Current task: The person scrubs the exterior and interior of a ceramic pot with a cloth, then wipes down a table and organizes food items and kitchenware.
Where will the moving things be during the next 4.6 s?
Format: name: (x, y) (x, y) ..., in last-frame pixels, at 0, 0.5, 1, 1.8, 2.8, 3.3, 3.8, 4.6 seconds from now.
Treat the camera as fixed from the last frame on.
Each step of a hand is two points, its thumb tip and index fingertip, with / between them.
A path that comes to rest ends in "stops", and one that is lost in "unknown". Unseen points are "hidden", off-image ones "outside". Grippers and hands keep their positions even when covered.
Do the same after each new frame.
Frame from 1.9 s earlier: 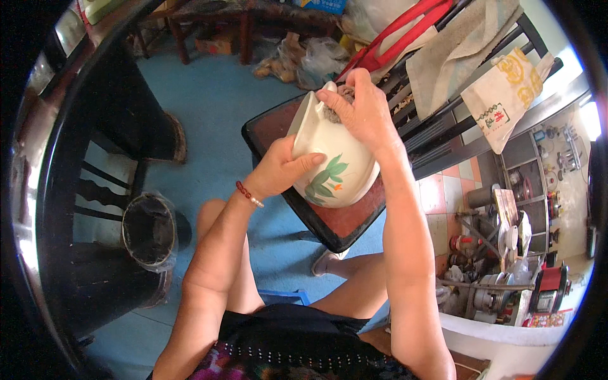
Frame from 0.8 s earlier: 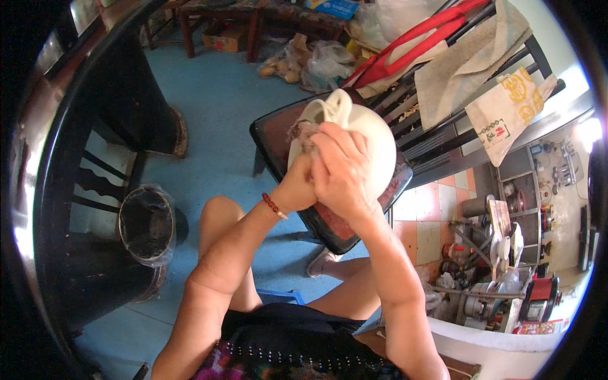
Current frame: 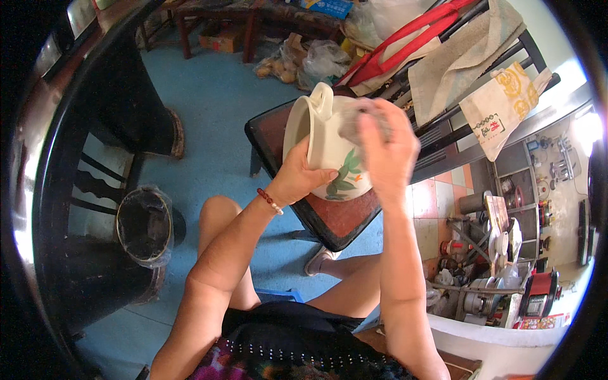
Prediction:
cream ceramic pot with leaf pattern: (333, 144) (334, 139) (335, 137) (334, 137) (335, 146) (332, 148) (332, 135) (311, 133)
pinkish-grey cleaning cloth: (359, 122) (314, 142) (322, 175) (325, 157) (372, 146) (344, 124) (306, 181) (347, 168)
left hand: (337, 171)/(336, 139) (334, 168)/(332, 130) (338, 170)/(338, 141) (339, 165)/(337, 132) (346, 182)/(341, 149) (343, 176)/(341, 146) (307, 125)/(327, 127) (286, 117)/(294, 116)
right hand: (365, 121)/(369, 114) (323, 153)/(323, 137) (330, 180)/(330, 166) (329, 172)/(330, 155) (367, 158)/(371, 128) (332, 123)/(343, 115) (314, 180)/(318, 158) (340, 172)/(361, 147)

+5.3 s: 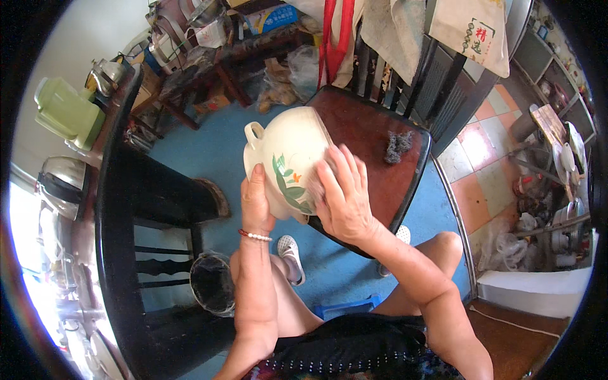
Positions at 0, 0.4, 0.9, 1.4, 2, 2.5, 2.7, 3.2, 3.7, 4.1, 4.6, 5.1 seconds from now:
pinkish-grey cleaning cloth: (317, 190) (280, 147) (305, 171) (324, 206) (356, 186) (388, 201) (371, 174) (356, 189) (355, 152) (374, 141) (378, 180) (378, 180)
steel wool scourer: (398, 145) (398, 145) (398, 145) (398, 145) (398, 145) (398, 145) (398, 145) (398, 145) (398, 145) (398, 145) (390, 140) (344, 134)
left hand: (257, 164)/(272, 155) (258, 160)/(270, 152) (256, 155)/(271, 147) (252, 159)/(267, 149) (252, 152)/(267, 144) (245, 149)/(258, 139) (245, 151)/(260, 141) (242, 154)/(255, 147) (249, 153)/(262, 146) (247, 154)/(259, 147) (246, 156)/(260, 149) (247, 161)/(260, 153)
right hand: (318, 193)/(317, 161) (288, 161)/(291, 135) (292, 143)/(304, 109) (335, 192)/(330, 185) (342, 187)/(347, 168) (335, 197)/(344, 159) (311, 172)/(311, 131) (326, 184)/(332, 158) (340, 156)/(342, 138) (323, 149)/(323, 118) (383, 147)/(389, 134) (340, 131)/(341, 129)

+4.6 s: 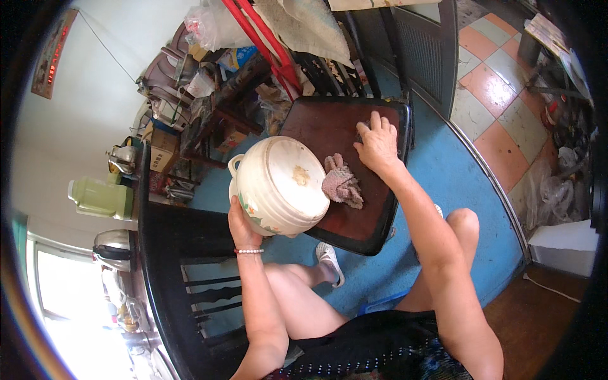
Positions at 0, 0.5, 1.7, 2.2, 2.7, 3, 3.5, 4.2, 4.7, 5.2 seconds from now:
cream ceramic pot with leaf pattern: (279, 186) (282, 187) (278, 188) (277, 191) (275, 192) (274, 194) (274, 193) (281, 190) (291, 196) (315, 198)
pinkish-grey cleaning cloth: (341, 181) (341, 181) (341, 181) (341, 181) (341, 181) (341, 181) (267, 184) (338, 228) (381, 217) (408, 206)
steel wool scourer: (364, 130) (310, 146) (310, 177) (315, 210) (337, 189) (351, 144) (337, 155) stops
left hand: (231, 197)/(246, 185) (233, 201)/(247, 188) (230, 202)/(242, 188) (228, 201)/(243, 190) (227, 202)/(242, 192) (231, 204)/(246, 195) (236, 202)/(252, 194) (243, 197)/(260, 195) (324, 208)/(313, 212) (357, 221)/(343, 221)
right hand: (360, 140)/(361, 125) (306, 145)/(309, 142) (306, 175)/(309, 176) (320, 209)/(323, 205) (339, 180)/(342, 174) (340, 166)/(340, 142) (285, 201)/(274, 179) (330, 194)/(327, 212) (369, 191)/(361, 194) (415, 190)/(399, 187)

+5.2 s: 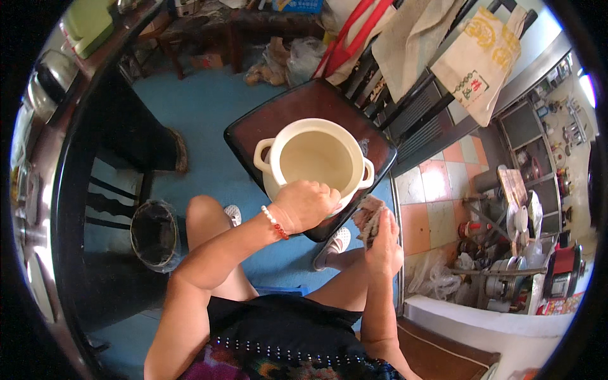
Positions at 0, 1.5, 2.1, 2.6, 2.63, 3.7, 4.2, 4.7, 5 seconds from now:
cream ceramic pot with leaf pattern: (314, 167) (311, 170) (317, 169) (322, 177) (321, 179) (312, 182) stops
pinkish-grey cleaning cloth: (369, 218) (323, 282) (326, 154) (303, 204) (309, 214) (302, 200) (282, 223) (326, 164) (312, 166)
left hand: (337, 207)/(323, 200) (330, 312)/(346, 293) (273, 133)/(274, 128) (284, 137)/(289, 138) (284, 138)/(288, 139) (285, 136)/(291, 139) (276, 137)/(282, 141) (268, 131)/(276, 136) (269, 132)/(278, 137)
right hand: (389, 210)/(372, 201) (334, 284)/(328, 269) (341, 136)/(332, 133) (309, 205)/(309, 209) (316, 210)/(316, 214) (299, 195)/(294, 193) (292, 230)/(287, 230) (314, 190)/(312, 186) (302, 201)/(297, 198)

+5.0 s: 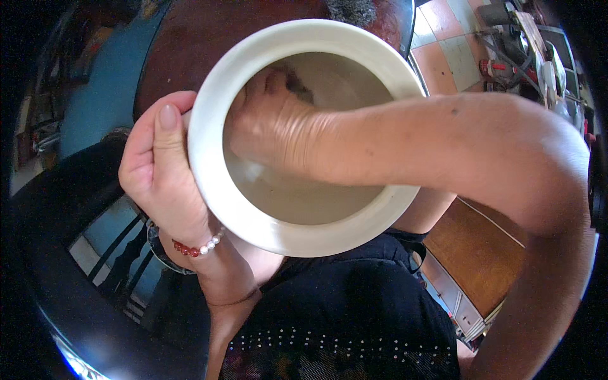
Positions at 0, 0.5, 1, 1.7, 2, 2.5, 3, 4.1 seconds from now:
cream ceramic pot with leaf pattern: (306, 138) (310, 141) (307, 117) (319, 250) (319, 250) (319, 250) (311, 93) (305, 96)
pinkish-grey cleaning cloth: (290, 84) (318, 182) (566, 132) (511, 112) (385, 159) (409, 96) (242, 69) (392, 92)
left hand: (163, 108)/(189, 93) (175, 99)/(196, 91) (178, 76)/(194, 71) (401, 223)/(375, 111) (381, 241)/(391, 177) (345, 274)/(324, 240) (193, 56)/(214, 53) (185, 62)/(210, 57)
right hand: (305, 153)/(293, 145) (288, 207)/(266, 203) unknown

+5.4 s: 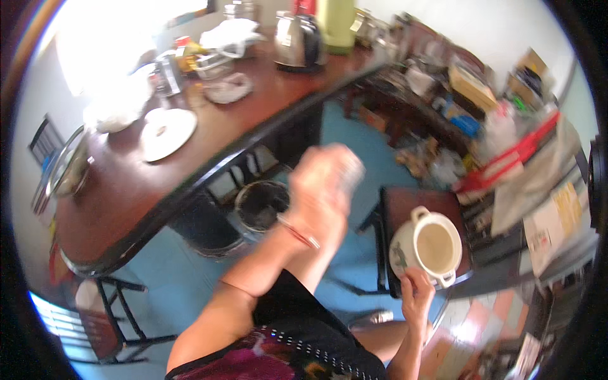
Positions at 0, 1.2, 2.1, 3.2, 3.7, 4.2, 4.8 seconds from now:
cream ceramic pot with leaf pattern: (427, 249) (426, 250) (419, 258) (420, 249) (397, 46) outside outside
pinkish-grey cleaning cloth: (348, 173) (226, 97) stops
left hand: (339, 169)/(344, 151) (411, 249)/(410, 225) (413, 221)/(411, 226) (382, 243)/(386, 254) (342, 74)/(386, 82) outside outside
right hand: (406, 277)/(406, 270) (443, 268)/(438, 266) (436, 290)/(437, 286) (451, 259)/(449, 252) (449, 36)/(420, 6) outside outside

